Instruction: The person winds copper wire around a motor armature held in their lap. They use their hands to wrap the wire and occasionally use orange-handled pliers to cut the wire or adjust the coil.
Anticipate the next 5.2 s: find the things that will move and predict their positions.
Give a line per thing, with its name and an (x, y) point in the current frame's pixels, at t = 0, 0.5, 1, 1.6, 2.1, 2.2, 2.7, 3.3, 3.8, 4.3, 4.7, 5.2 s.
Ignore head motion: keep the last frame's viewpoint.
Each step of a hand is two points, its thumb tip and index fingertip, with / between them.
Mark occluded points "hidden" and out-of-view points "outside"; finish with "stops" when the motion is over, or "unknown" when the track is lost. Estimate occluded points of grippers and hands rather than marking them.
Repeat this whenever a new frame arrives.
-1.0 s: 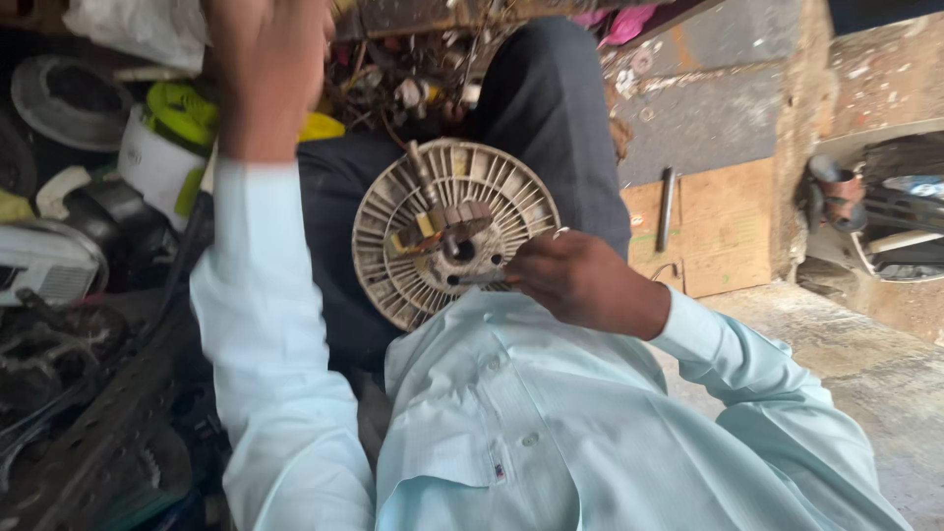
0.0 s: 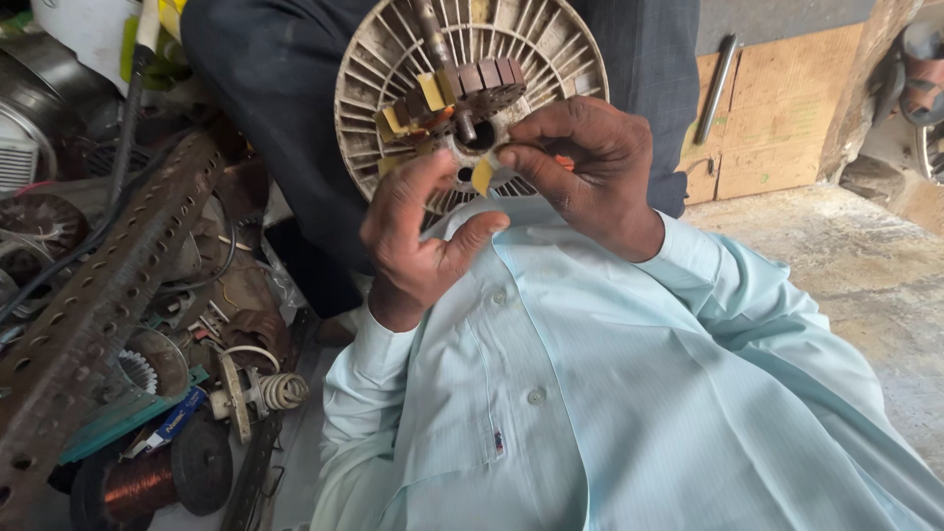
motor armature with shaft: (459, 93) (450, 66) (433, 29) (438, 18) (432, 28) (432, 21) (449, 26) (460, 86) (480, 111) (464, 125) stops
round cream plastic fan grille: (472, 91) (472, 91) (462, 72) (463, 61) (463, 55) (464, 50) (472, 44) (470, 51) (478, 79) (465, 103) stops
yellow insulation paper strip: (482, 174) (464, 107) (452, 79) (464, 77) (457, 97) (451, 95) (466, 121) (477, 147) (468, 134) (511, 182) (455, 180) (461, 162)
orange-handled scissors: (561, 162) (561, 162) (561, 162) (561, 162) hidden hidden hidden hidden hidden hidden (531, 156) hidden
left hand: (498, 212)/(452, 158) (464, 128)/(443, 118) (468, 121)/(453, 96) (458, 114)/(408, 62) (446, 123)/(384, 13) (442, 117)/(392, 7) (473, 130)/(431, 19) (480, 169)/(445, 87) (488, 152)/(447, 77) (494, 205)/(489, 183) (461, 168)/(422, 160) (457, 159)/(444, 159)
right hand: (506, 158)/(516, 139) (486, 126)/(491, 100) (486, 148)/(495, 66) (481, 116)/(505, 23) (479, 134)/(476, 47) (479, 138)/(475, 54) (487, 133)/(480, 64) (487, 158)/(482, 109) (491, 155)/(498, 95) (522, 205)/(505, 167) (537, 188)/(532, 172) (557, 173)/(528, 141)

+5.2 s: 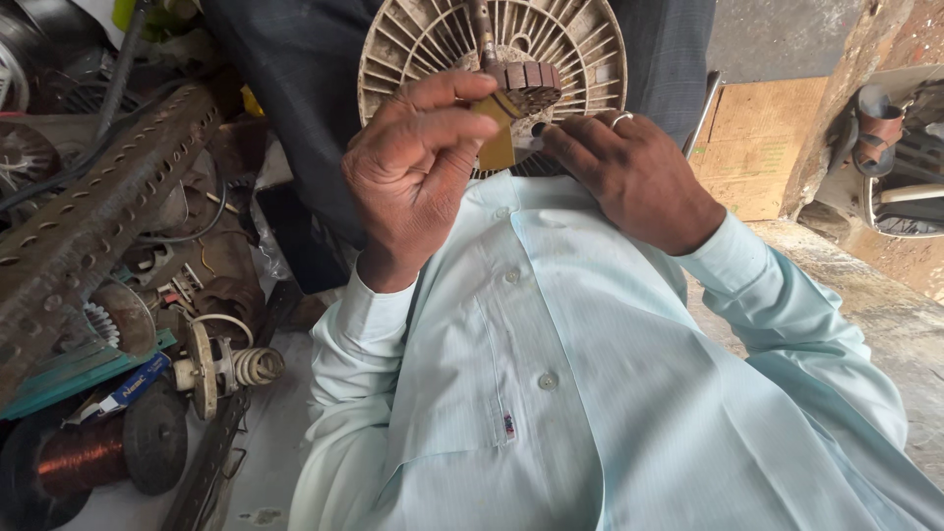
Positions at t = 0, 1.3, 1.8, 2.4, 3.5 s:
yellow insulation paper strip: (494, 133) (478, 85) (481, 89) (517, 140) (443, 166)
orange-handled scissors: hidden (536, 200) (529, 193) (545, 201) (566, 155)
left hand: (488, 131)/(478, 126) (491, 115)/(460, 58) (494, 121)/(471, 61) (524, 181)/(515, 106) (427, 140)/(421, 117)
right hand: (572, 169)/(548, 131) (546, 258)/(516, 173) (538, 238)/(511, 170) (543, 242)/(527, 163) (589, 192)/(570, 154)

